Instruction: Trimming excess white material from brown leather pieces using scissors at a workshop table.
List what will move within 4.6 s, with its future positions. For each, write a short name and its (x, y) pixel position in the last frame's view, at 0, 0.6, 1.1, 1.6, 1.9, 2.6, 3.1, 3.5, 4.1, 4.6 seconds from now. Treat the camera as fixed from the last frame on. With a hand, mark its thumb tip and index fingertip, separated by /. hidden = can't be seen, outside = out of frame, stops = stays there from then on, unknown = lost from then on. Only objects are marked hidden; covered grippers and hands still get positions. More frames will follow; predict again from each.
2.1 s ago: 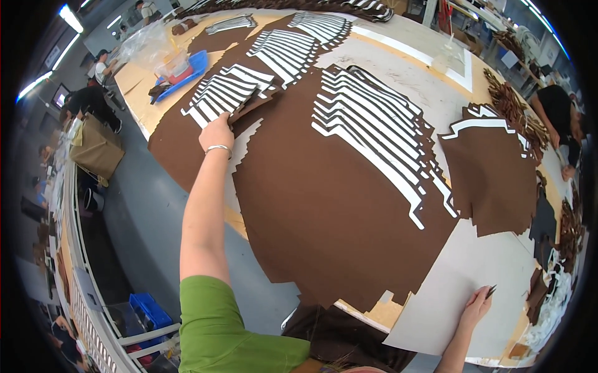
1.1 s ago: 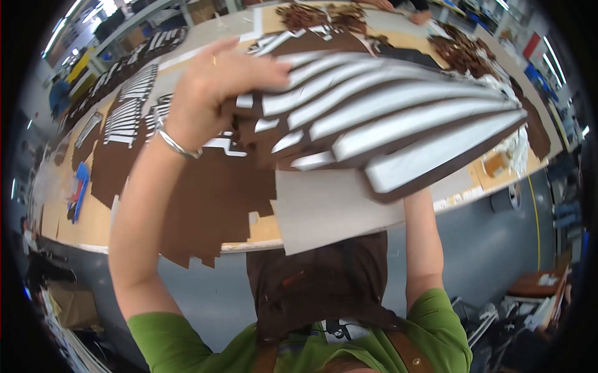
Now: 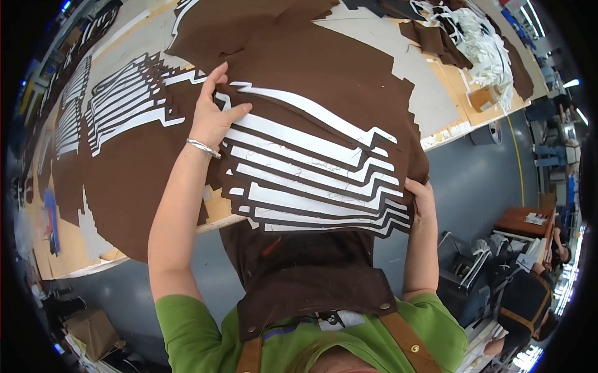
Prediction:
stack of brown leather pieces with white strips: (318, 131) (287, 129) (292, 143) (289, 155) (289, 163) (287, 160) (287, 167) stops
small thread snips (scissors): hidden (402, 156) (366, 247) (370, 232) (400, 221) (375, 230) (350, 263) (349, 257) stops
left hand: (249, 108)/(228, 65) (296, 284)/(303, 265) (329, 234)/(331, 211) (318, 237)/(329, 217) (286, 208)/(316, 192) (308, 255)/(309, 237) (327, 252)/(328, 244) (328, 254)/(329, 244) unknown
right hand: (404, 179)/(403, 161) (381, 157)/(388, 140) (370, 231)/(353, 248) (361, 233)/(359, 230) (384, 234)/(388, 233) (361, 230)/(362, 239) (349, 252)/(341, 266) (350, 248)/(343, 265) stops

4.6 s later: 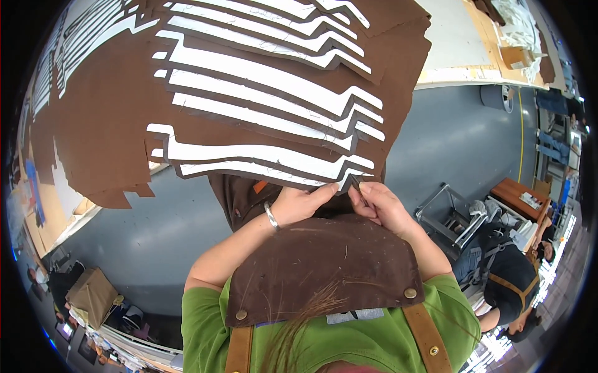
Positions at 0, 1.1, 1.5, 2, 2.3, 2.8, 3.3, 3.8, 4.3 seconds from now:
stack of brown leather pieces with white strips: (285, 79) (283, 78) (283, 78) (285, 79) (285, 79) (285, 79) (284, 78) (286, 75) (288, 65)
small thread snips (scissors): (360, 190) (354, 181) (350, 177) (353, 177) (353, 177) (351, 175) (349, 175) (350, 177) (358, 157)
left hand: (335, 189)/(337, 176) (327, 171)/(326, 173) (328, 173)/(328, 172) (330, 178)/(330, 167) (331, 180)/(332, 169) (330, 180)/(332, 169) (330, 179)/(330, 168) (325, 180)/(321, 187) (337, 144)/(336, 133)
right hand: (363, 183)/(357, 204) (358, 167)/(346, 189) (354, 169)/(345, 189) (358, 169)/(348, 190) (359, 170)/(351, 191) (356, 171)/(351, 191) (355, 172)/(350, 191) (357, 173)/(353, 191) (362, 148)/(352, 167)

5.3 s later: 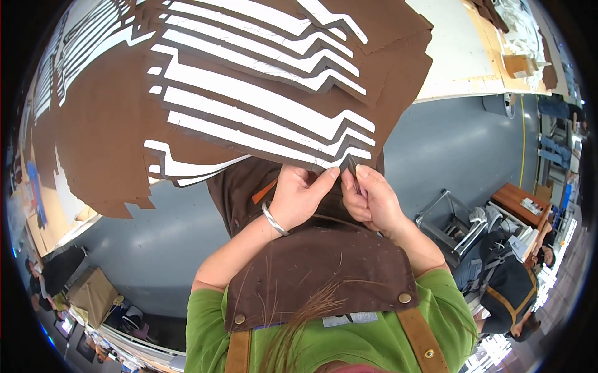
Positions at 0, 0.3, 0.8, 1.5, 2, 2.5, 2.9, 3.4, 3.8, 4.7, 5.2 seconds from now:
stack of brown leather pieces with white strips: (283, 84) (282, 83) (284, 81) (286, 83) (286, 83) (286, 85) (286, 85) (283, 85) (284, 76) (292, 62) (290, 62)
small thread snips (scissors): (355, 173) (352, 173) (353, 164) (356, 159) (355, 162) (360, 173) (354, 156) (350, 158) (354, 160) (357, 159) (358, 151)
left hand: (335, 171)/(338, 161) (333, 170)/(336, 159) (331, 157)/(330, 150) (336, 162)/(335, 150) (336, 163)/(335, 154) (331, 165)/(331, 157) (330, 164)/(331, 153) (324, 158)/(325, 151) (314, 210)/(315, 196) (313, 152)/(323, 142) (316, 153)/(322, 145)
right hand: (361, 164)/(350, 187) (359, 167)/(350, 187) (358, 155)/(348, 177) (360, 151)/(352, 173) (362, 153)/(356, 178) (364, 161)/(356, 183) (361, 147)/(348, 169) (359, 150)/(346, 173) (362, 153)/(354, 175) (363, 148)/(348, 173) (364, 144)/(353, 167)

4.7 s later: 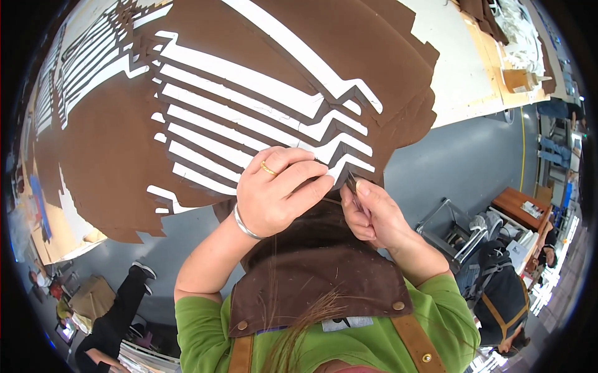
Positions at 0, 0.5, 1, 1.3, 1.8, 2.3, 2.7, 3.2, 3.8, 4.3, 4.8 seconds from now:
small thread snips (scissors): (357, 192) (358, 185) (358, 185) (355, 195) (355, 188) (355, 181) (354, 181) (352, 185) (352, 187) (348, 180) (347, 179)
right hand: (363, 182)/(348, 204) (364, 178)/(353, 200) (364, 176)/(356, 200) (364, 189)/(358, 214) (359, 178)/(348, 200) (360, 171)/(347, 194) (360, 169)/(348, 193) (355, 176)/(347, 198) (358, 179)/(347, 200) (355, 173)/(342, 195) (353, 173)/(345, 196)

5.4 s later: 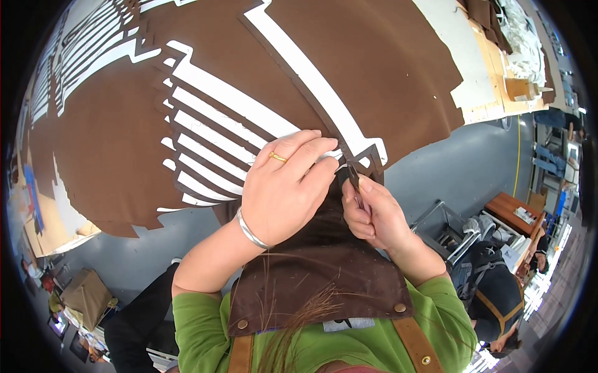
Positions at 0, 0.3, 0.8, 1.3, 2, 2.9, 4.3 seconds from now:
stack of brown leather pieces with white strips: (304, 96) (305, 96) (306, 93) (304, 94) (301, 92) (317, 90) (320, 86)
small thread snips (scissors): (356, 185) (354, 182) (361, 176) (354, 176) (354, 179) (369, 172) (372, 170)
left hand: (324, 175)/(331, 164) (324, 166)/(347, 138) (326, 158)/(362, 106) (323, 157)/(354, 104) (325, 152)/(356, 105) (340, 162)/(347, 157) (342, 159)/(348, 156)
right hand: (364, 179)/(350, 199) (362, 176)/(348, 197) (371, 169)/(352, 188) (361, 169)/(344, 189) (362, 174)/(350, 196) (377, 165)/(360, 180) (380, 163)/(365, 180)

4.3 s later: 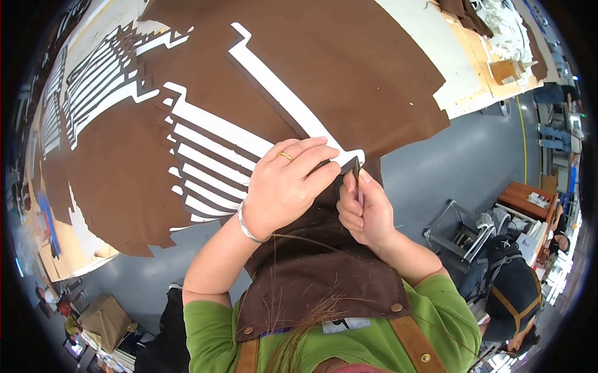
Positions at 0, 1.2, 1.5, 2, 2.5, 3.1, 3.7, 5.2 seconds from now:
stack of brown leather pieces with white strips: (297, 107) (284, 101) (302, 104) (320, 116) (315, 60) (262, 101) (253, 103) (259, 114)
small thread snips (scissors): (358, 178) hidden hidden hidden hidden (283, 77) (293, 201) (300, 198)
left hand: (327, 172)/(331, 168) (229, 60)/(199, 51) (246, 61)/(205, 53) (274, 93)/(243, 68) (203, 97)/(197, 71) (245, 188)/(246, 169) (252, 185)/(255, 179) (267, 205)/(269, 202)
right hand: (366, 170)/(353, 188) (358, 156)/(353, 153) (377, 164)/(370, 160) (391, 172)/(394, 150) (466, 50)/(454, 5) (287, 83)/(284, 79) (298, 183)/(282, 208) (303, 184)/(300, 209)

